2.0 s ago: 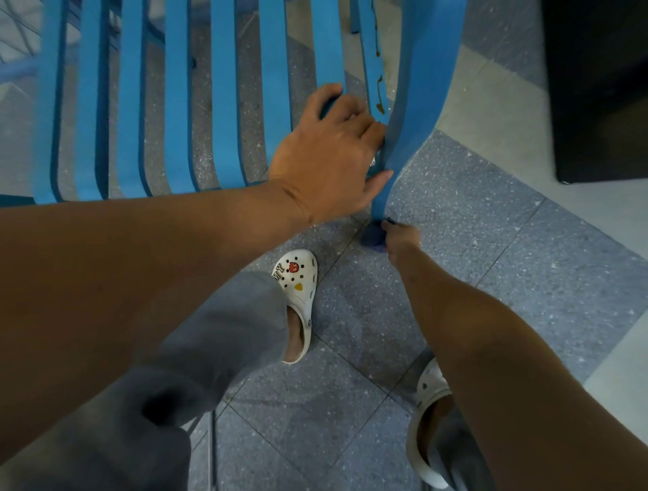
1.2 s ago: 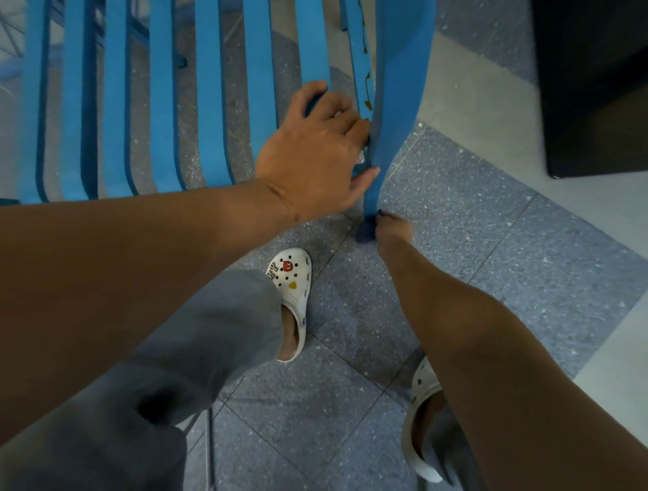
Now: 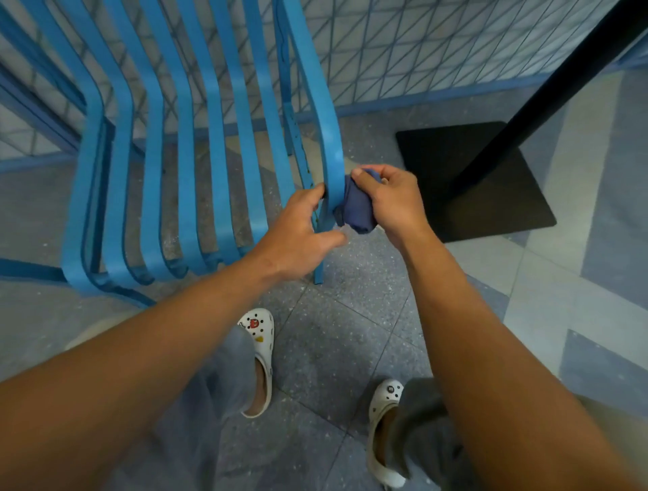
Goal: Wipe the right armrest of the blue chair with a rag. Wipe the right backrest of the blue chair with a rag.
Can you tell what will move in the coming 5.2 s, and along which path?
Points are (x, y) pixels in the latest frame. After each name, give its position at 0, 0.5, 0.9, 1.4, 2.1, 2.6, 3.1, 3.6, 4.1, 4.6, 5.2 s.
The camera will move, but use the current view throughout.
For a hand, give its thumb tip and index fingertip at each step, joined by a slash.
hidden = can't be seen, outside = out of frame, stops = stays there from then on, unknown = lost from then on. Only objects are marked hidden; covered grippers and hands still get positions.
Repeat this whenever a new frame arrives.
dark blue rag: (358, 203) (357, 194) (347, 209) (334, 227) (335, 196) (315, 252) (275, 244) (292, 231) (294, 261) (334, 238) (363, 194)
left hand: (349, 234)/(344, 186) (344, 222)/(348, 178) (333, 236)/(325, 194) (311, 241)/(304, 201) (293, 239)/(289, 191) (294, 247)/(290, 220) (269, 226)/(270, 204) (289, 219)/(294, 210) (293, 245)/(292, 245) (309, 218)/(323, 210) (321, 126)/(307, 118)
right hand: (357, 173)/(355, 177) (353, 156)/(346, 174) (336, 173)/(332, 189) (323, 230)/(312, 204) (321, 185)/(324, 168) (298, 238)/(317, 217) (292, 236)/(287, 219) (320, 194)/(310, 180) (316, 214)/(313, 203) (324, 223)/(323, 199) (353, 182)/(364, 147)

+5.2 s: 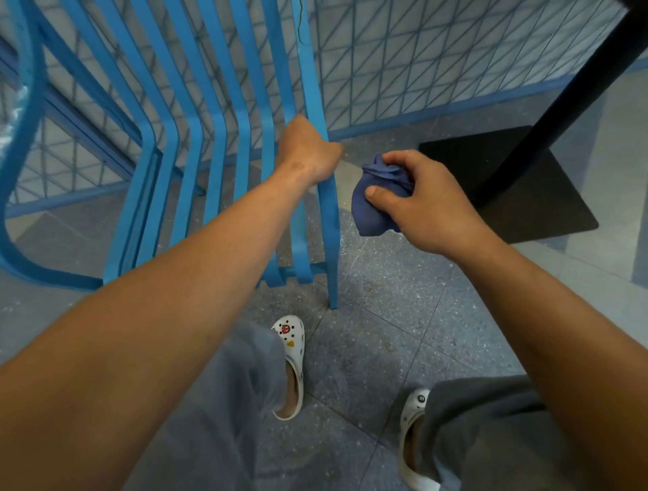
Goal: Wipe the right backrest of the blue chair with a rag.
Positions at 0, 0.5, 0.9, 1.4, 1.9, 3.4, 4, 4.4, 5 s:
dark blue rag: (379, 199) (385, 210) (387, 220) (401, 226) (357, 217) (369, 224) (348, 221) (327, 197) (295, 144)
blue slatted metal armchair: (218, 157) (218, 157) (218, 157) (218, 157) (242, 146) (244, 153) (242, 153) (234, 147) (226, 142)
left hand: (340, 143)/(328, 138) (340, 154)/(331, 139) (345, 169)/(336, 149) (354, 184)/(352, 155) (305, 200)/(318, 150) (317, 169)/(300, 173) (291, 203)/(280, 193) (268, 201)/(253, 198) (265, 173)/(264, 160)
right hand: (369, 189)/(378, 159) (375, 204)/(380, 173) (378, 214)/(381, 192) (392, 221)/(395, 199) (347, 211)/(350, 193) (363, 213)/(362, 205) (342, 208)/(343, 202) (318, 187)/(324, 170) (287, 133)/(285, 130)

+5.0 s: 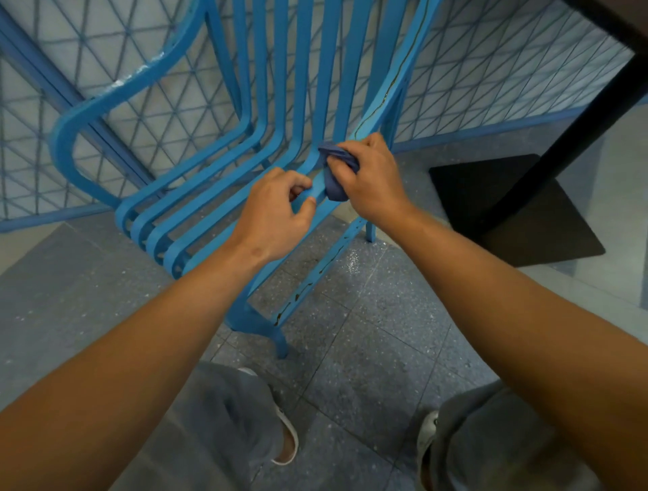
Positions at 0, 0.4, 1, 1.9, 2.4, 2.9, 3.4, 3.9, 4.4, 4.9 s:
dark blue rag: (337, 170) (344, 163) (351, 160) (346, 166) (353, 164) (349, 168) (363, 148) (377, 123) (388, 111) (394, 100)
left hand: (311, 196)/(310, 184) (318, 194)/(319, 175) (320, 192)/(323, 175) (320, 193)/(321, 174) (320, 192)/(319, 172) (321, 189)/(315, 170) (321, 189)/(315, 172) (322, 185)/(314, 174) (348, 152)/(341, 144) (348, 152)/(342, 141)
right hand: (332, 160)/(328, 157) (342, 150)/(337, 151) (345, 153)/(343, 153) (337, 152)/(332, 150) (344, 154)/(339, 150) (341, 154)/(345, 151) (358, 135)/(362, 137) (371, 110)/(374, 113) (381, 98)/(385, 95) (385, 90)/(395, 89)

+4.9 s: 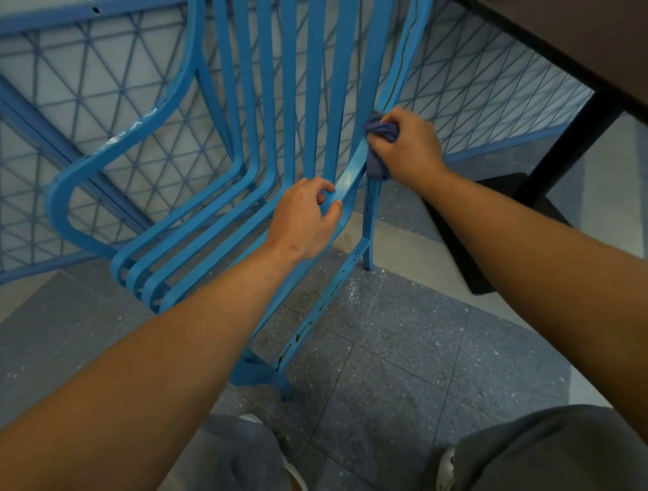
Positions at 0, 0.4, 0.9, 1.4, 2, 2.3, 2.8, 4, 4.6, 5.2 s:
dark blue rag: (379, 144) (365, 180) (369, 168) (364, 178) (366, 176) (382, 136) (362, 183) (376, 144) (386, 127) (391, 117)
right hand: (369, 136)/(379, 134) (358, 174)/(366, 174) (364, 159)/(372, 161) (356, 159)/(368, 168) (357, 160)/(365, 169) (373, 119)/(396, 116) (352, 169)/(354, 167) (373, 129)/(382, 136) (383, 110)/(391, 116) (385, 101)/(392, 105)

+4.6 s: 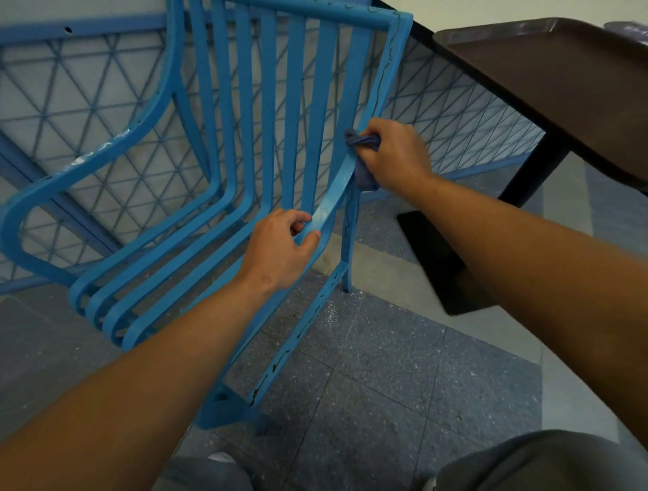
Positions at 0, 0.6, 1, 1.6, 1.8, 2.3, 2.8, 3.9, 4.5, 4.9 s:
dark blue rag: (362, 158) (367, 148) (355, 183) (368, 154) (365, 149) (370, 148) (374, 140) (321, 251) (309, 263) (304, 265)
left hand: (317, 227)/(308, 215) (317, 226)/(309, 214) (318, 227)/(309, 215) (316, 226)/(309, 215) (316, 227)/(309, 216) (316, 226)/(309, 215) (316, 226)/(309, 214) (265, 284)/(270, 270) (253, 321)/(242, 305) (253, 325)/(241, 305)
right hand: (360, 142)/(367, 147) (362, 134)/(368, 137) (347, 168)/(355, 171) (359, 140)/(370, 143) (362, 137)/(367, 140) (369, 123)/(378, 131) (369, 112)/(373, 129) (312, 224)/(325, 235) (284, 233)/(310, 246) (285, 246)/(296, 253)

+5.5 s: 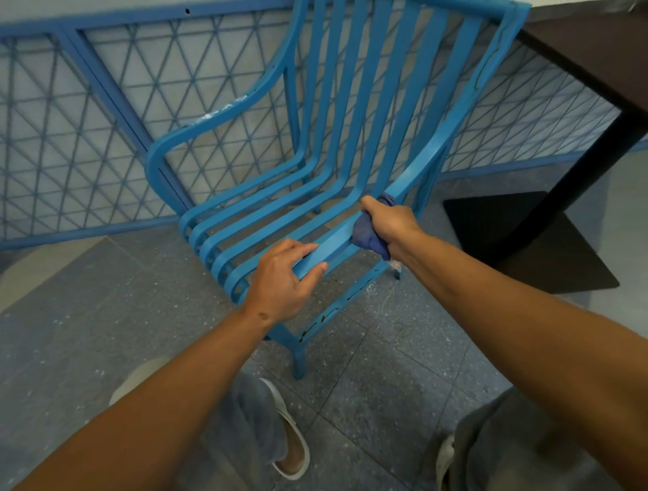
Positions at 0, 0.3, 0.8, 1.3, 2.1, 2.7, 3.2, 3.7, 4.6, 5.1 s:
dark blue rag: (371, 229) (359, 234) (364, 219) (373, 245) (267, 282) (320, 233) (295, 245) (329, 307) (282, 329) (283, 336)
blue slatted metal armchair: (319, 197) (331, 198) (346, 183) (342, 182) (336, 187) stops
left hand: (323, 262)/(313, 244) (306, 261)/(297, 244) (310, 233)/(303, 220) (274, 242)/(277, 229) (236, 272)/(254, 249) (237, 272)/(254, 250) (239, 275)/(258, 255) (251, 289)/(255, 249) (256, 285)/(255, 278) (260, 289)/(259, 286)
right hand: (363, 207)/(368, 216) (354, 211)/(362, 220) (361, 197)/(365, 206) (376, 216)/(390, 235) (276, 265)/(278, 281) (321, 225)/(316, 210) (297, 253)/(287, 235) (329, 294)/(316, 287) (277, 305)/(274, 287) (281, 312)/(280, 290)

